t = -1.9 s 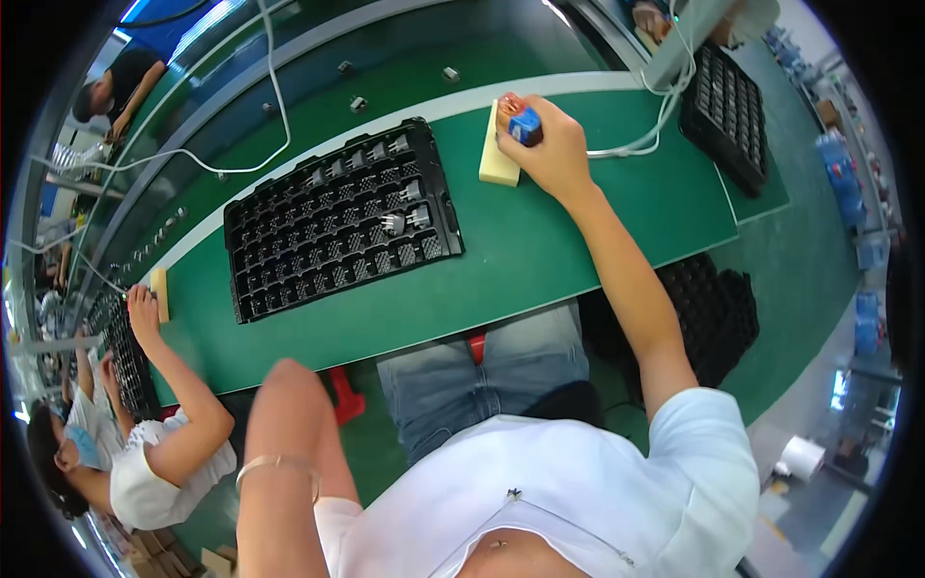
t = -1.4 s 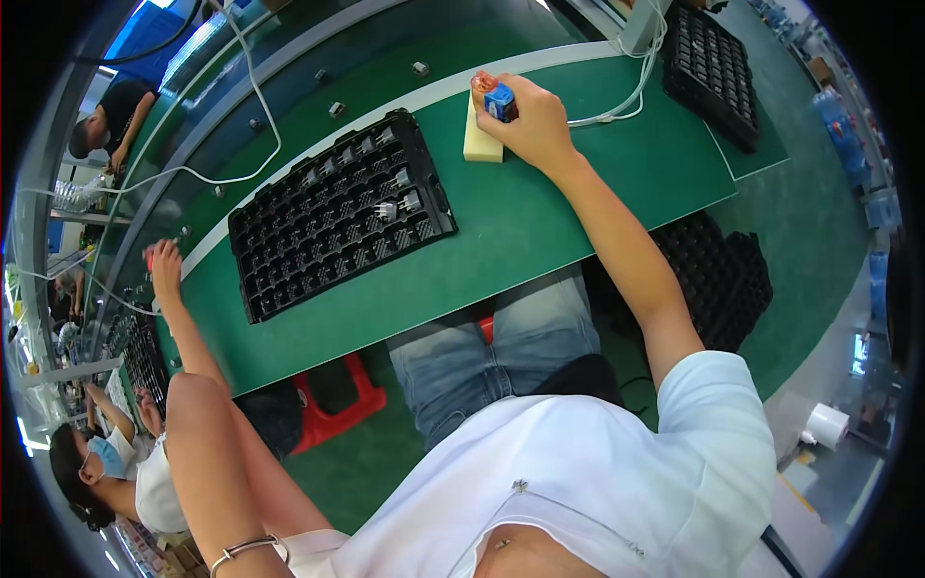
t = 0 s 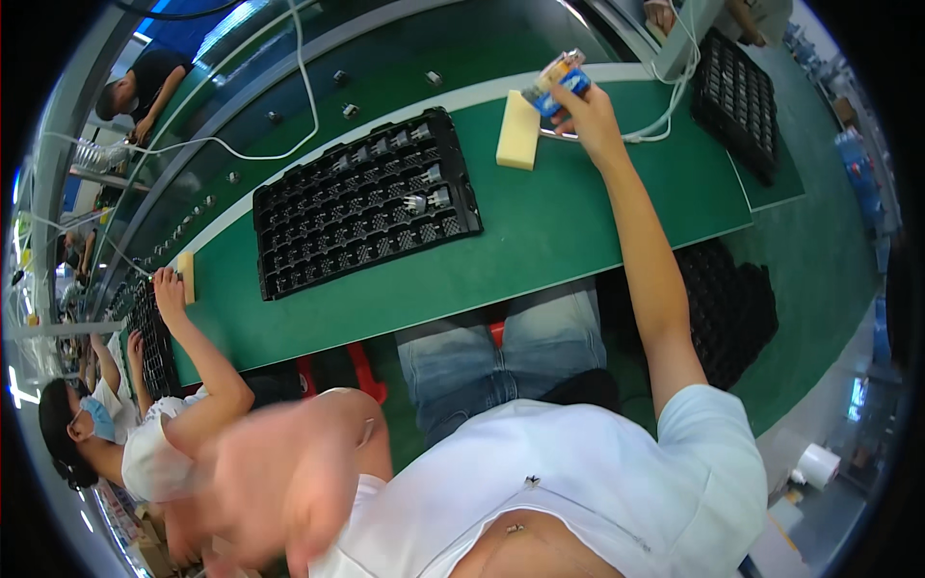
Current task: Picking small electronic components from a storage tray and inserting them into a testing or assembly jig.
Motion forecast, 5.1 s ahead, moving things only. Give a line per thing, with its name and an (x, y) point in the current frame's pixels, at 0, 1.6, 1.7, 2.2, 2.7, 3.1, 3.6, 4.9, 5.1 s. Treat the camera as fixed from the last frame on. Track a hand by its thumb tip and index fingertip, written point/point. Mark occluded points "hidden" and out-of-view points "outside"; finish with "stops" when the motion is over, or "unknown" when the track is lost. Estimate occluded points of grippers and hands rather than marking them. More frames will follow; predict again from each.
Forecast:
blue and orange handheld test jig: (556, 85) (537, 93) (536, 100) (521, 104) (520, 104) (517, 112) (508, 115) (520, 107) (526, 105)
left hand: (292, 566)/(199, 560) (448, 230)/(436, 214) (467, 200)/(459, 183) (479, 212)/(474, 198) (485, 217)/(480, 205) (487, 216)/(482, 206) (492, 218)/(486, 209) (420, 201)/(403, 207) (400, 220)/(363, 232)
right hand: (550, 83)/(546, 86) (522, 109)/(539, 94) (520, 120)/(536, 106) (511, 126)/(533, 115) (511, 125)/(536, 120) (510, 126)/(535, 122) (503, 129)/(523, 112) (515, 129)/(522, 101) (515, 126)/(523, 97)

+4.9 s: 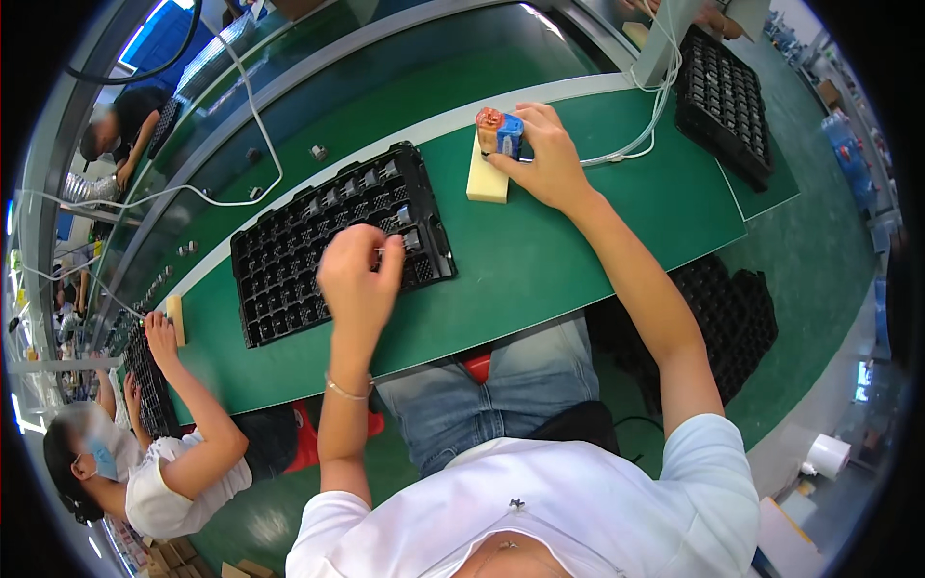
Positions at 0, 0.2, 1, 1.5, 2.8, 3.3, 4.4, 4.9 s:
blue and orange handheld test jig: (502, 133) (508, 130) (557, 109) (541, 111) (509, 128) (506, 129) (501, 127) (512, 122)
small gray pronged component: (382, 246) (382, 246) (387, 215) (429, 158) hidden hidden hidden (492, 148)
small gray pronged component: hidden hidden (305, 210) (305, 210) hidden (383, 196) (362, 284) (374, 178)
left hand: (399, 241)/(382, 248) (382, 260)/(346, 273) (399, 220)/(376, 222) (437, 163)/(436, 158) (321, 192)/(300, 212) (370, 162)/(363, 167) (376, 282)/(355, 277) (369, 166)/(385, 166)
right hand: (497, 157)/(504, 125) (497, 153)/(504, 122) (539, 128)/(559, 117) (521, 98)/(524, 110) (487, 142)/(506, 122) (485, 147)/(503, 125) (481, 146)/(499, 122) (500, 125)/(512, 118)

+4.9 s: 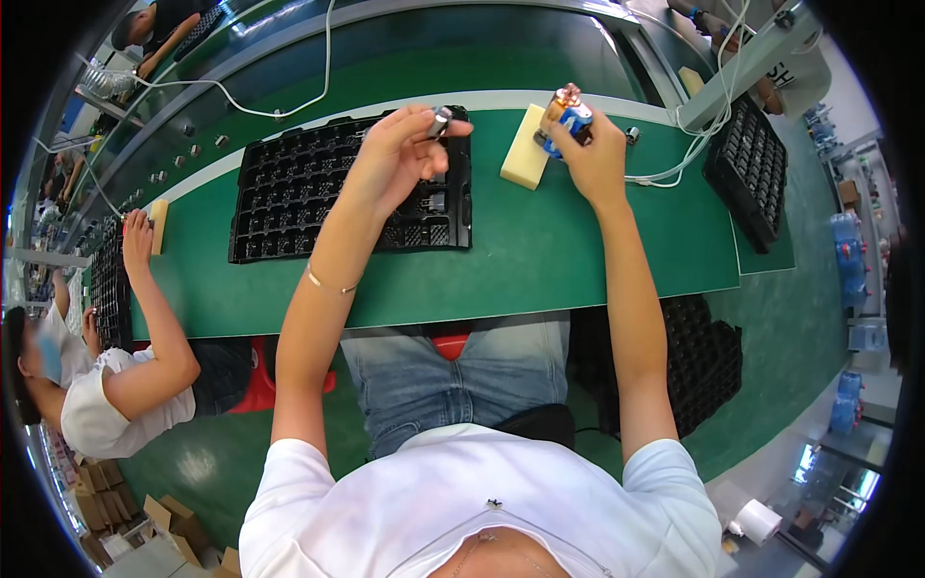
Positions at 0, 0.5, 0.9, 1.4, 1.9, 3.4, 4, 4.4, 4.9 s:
blue and orange handheld test jig: (567, 120) (557, 126) (554, 117) (574, 125) (552, 125) (589, 116) (558, 125) stops
small gray pronged component: (543, 137) (545, 136) (546, 135) (548, 133) hidden (552, 112) hidden hidden hidden
small gray pronged component: (438, 123) (450, 127) (452, 125) (461, 130) (466, 132) stops
left hand: (427, 113)/(441, 118) (432, 111)/(468, 116) (452, 127)/(470, 117) (468, 137)/(482, 123) (474, 140)/(484, 127) (468, 138)/(480, 126) (470, 139)/(482, 129) (470, 138)/(481, 127) (464, 132)/(479, 130)
right hand: (556, 119)/(566, 117) (537, 138)/(559, 131) (535, 130)/(558, 125) (555, 137)/(577, 135) (537, 146)/(558, 135) (553, 122)/(568, 116) (542, 145)/(565, 139) (538, 145)/(565, 143) (534, 141)/(562, 141)

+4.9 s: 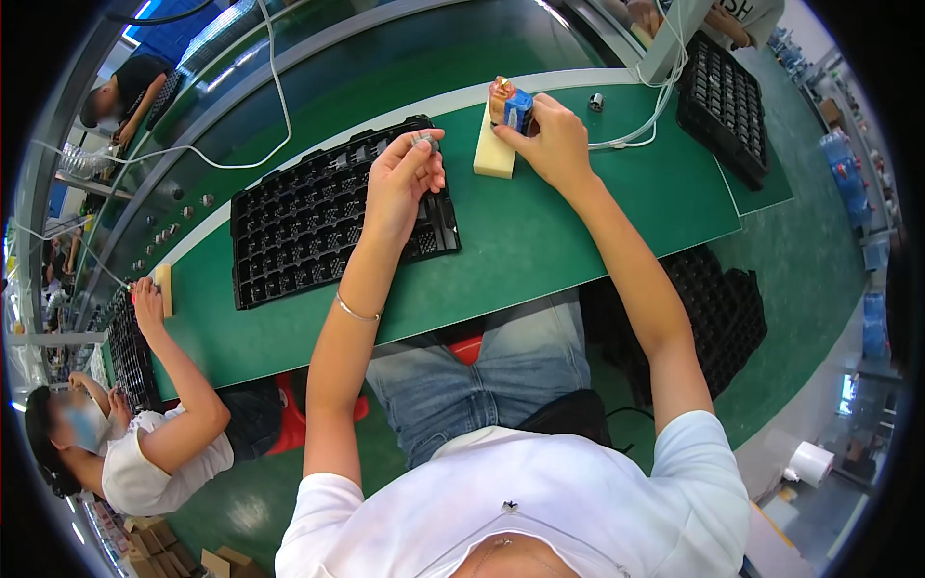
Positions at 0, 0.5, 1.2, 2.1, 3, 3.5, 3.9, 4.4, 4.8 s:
blue and orange handheld test jig: (512, 108) (512, 109) (500, 109) (509, 117) (510, 111) (514, 115) (492, 92) (478, 30) (466, 37)
small gray pronged component: (426, 144) (422, 143) (428, 147) (430, 147) (427, 147) (431, 149) (428, 146) (443, 132) (439, 124)
left hand: (426, 142)/(441, 136) (428, 143)/(443, 139) (431, 144)/(447, 144) (431, 144)/(448, 147) (428, 144)/(447, 144) (431, 147)/(449, 147) (435, 143)/(449, 144) (457, 133)/(454, 135) (433, 120)/(446, 123)
right hand: (498, 133)/(526, 127) (499, 134)/(527, 130) (490, 134)/(516, 126) (497, 137)/(525, 131) (501, 138)/(525, 131) (503, 139)/(528, 131) (485, 112)/(508, 95) (475, 47)/(472, 34) (468, 54)/(467, 46)

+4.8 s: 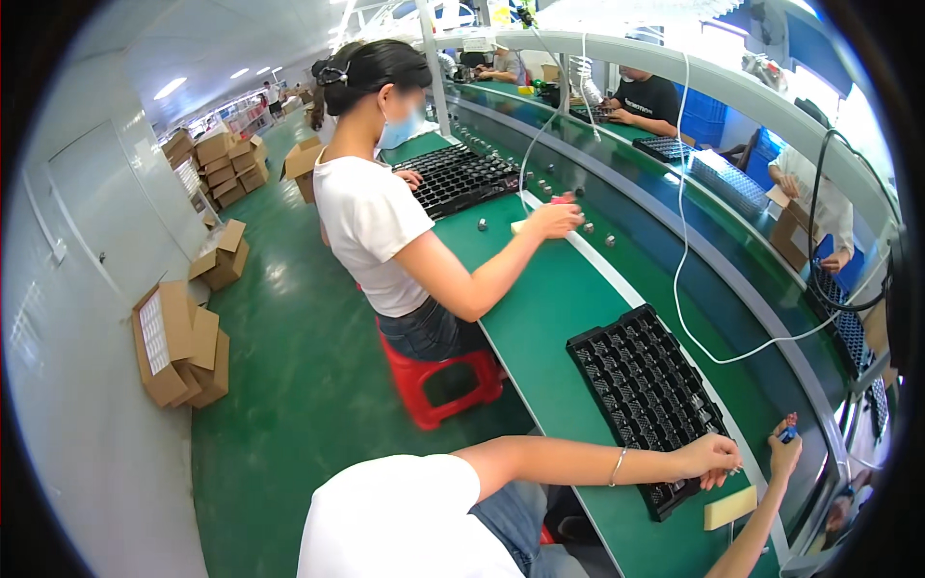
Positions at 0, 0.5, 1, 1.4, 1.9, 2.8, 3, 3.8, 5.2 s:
blue and orange handheld test jig: (788, 431) (787, 442) (747, 501) (734, 493) (734, 506) (734, 493) (729, 506) (748, 528) (747, 505)
small gray pronged component: (734, 465) (735, 441) (732, 488) (721, 477) (717, 491) (722, 478) (730, 488) hidden hidden
left hand: (737, 461)/(735, 469) (735, 451)/(738, 445) (728, 493)/(726, 482) (716, 484)/(715, 474) (713, 496)/(715, 485) (717, 483)/(722, 473) (720, 480)/(729, 472) (719, 481)/(717, 486) (718, 486)/(715, 492)
right hand: (776, 440)/(781, 435) (775, 439)/(778, 434) (755, 493)/(751, 481) (734, 485)/(739, 472) (732, 500)/(731, 486) (729, 489)/(728, 480) (744, 496)/(743, 494) (753, 517)/(765, 518) (734, 504)/(749, 507)

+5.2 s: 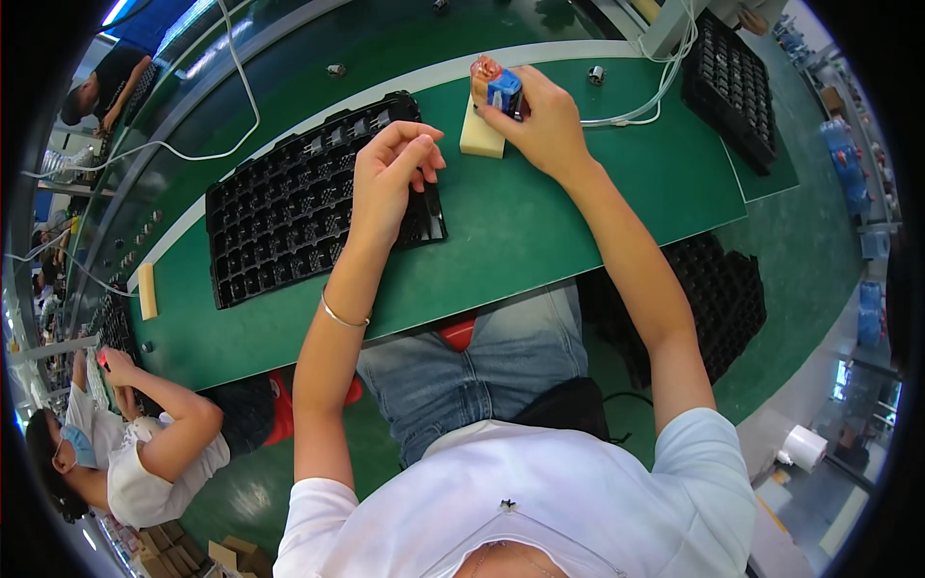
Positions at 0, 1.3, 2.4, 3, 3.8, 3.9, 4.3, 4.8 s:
blue and orange handheld test jig: (497, 87) (525, 75) (502, 84) (514, 81) (500, 81) (495, 74) (500, 83) (500, 83)
left hand: (428, 137)/(440, 139) (412, 169)/(374, 180) (402, 139)/(397, 149) (397, 128)/(414, 132) (403, 131)/(420, 135) stops
right hand: (484, 106)/(504, 83) (499, 95)/(523, 87) (482, 106)/(501, 83) (495, 102)/(519, 85) (489, 105)/(516, 98) (482, 98)/(515, 96) (489, 110)/(521, 106) (489, 109)/(521, 106)

